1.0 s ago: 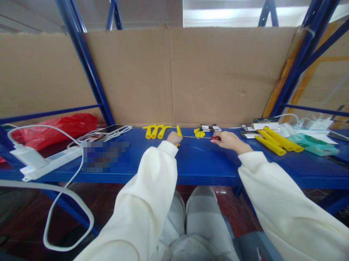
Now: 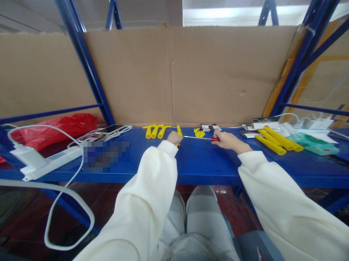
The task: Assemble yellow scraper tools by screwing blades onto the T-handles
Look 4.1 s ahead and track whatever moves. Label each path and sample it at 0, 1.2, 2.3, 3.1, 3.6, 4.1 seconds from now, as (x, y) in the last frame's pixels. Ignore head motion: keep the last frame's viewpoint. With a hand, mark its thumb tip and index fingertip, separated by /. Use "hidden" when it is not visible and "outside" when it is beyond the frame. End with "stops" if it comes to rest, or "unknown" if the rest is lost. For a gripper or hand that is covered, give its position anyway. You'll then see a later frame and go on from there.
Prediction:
red-handled screwdriver: (206, 138) (207, 138) (207, 139) (207, 138) (210, 140) (214, 141)
right hand: (213, 141)/(214, 139) (213, 140)/(214, 138) (212, 141)/(214, 142) (212, 141)/(213, 141) (216, 142)/(216, 142) (219, 142)/(221, 142)

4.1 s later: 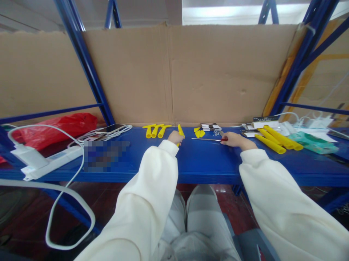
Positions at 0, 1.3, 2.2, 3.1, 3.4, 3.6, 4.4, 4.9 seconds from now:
yellow T-shaped scraper handle: (181, 132) (192, 138) (196, 138) (197, 138) (197, 138) (197, 135) stops
left hand: (182, 138)/(183, 139) (191, 142)/(196, 135) (192, 142)/(199, 139) (194, 141)/(199, 140) (193, 141)/(199, 139) (193, 138)/(198, 137) stops
right hand: (219, 142)/(221, 141) (221, 135)/(219, 137) (216, 135)/(212, 134) (212, 138)/(213, 139) (208, 133)/(209, 135) (202, 133)/(203, 134) (198, 133)/(200, 135) (198, 135)/(200, 137)

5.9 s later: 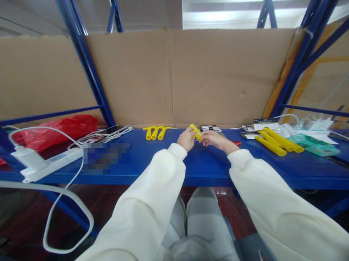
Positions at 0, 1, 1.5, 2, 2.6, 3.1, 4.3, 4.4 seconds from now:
yellow T-shaped scraper handle: (196, 133) (190, 125) (184, 140) (187, 142) (191, 143) stops
left hand: (193, 137)/(198, 134) (189, 134)/(194, 124) (188, 133)/(183, 125) (191, 135)/(188, 127) (197, 138)/(196, 130) (197, 138)/(196, 130) (198, 137)/(199, 129) (199, 137)/(199, 129)
right hand: (198, 138)/(200, 137) (218, 127)/(218, 127) (222, 137)/(218, 136) (220, 138)/(216, 136) (221, 139)/(219, 140) unknown

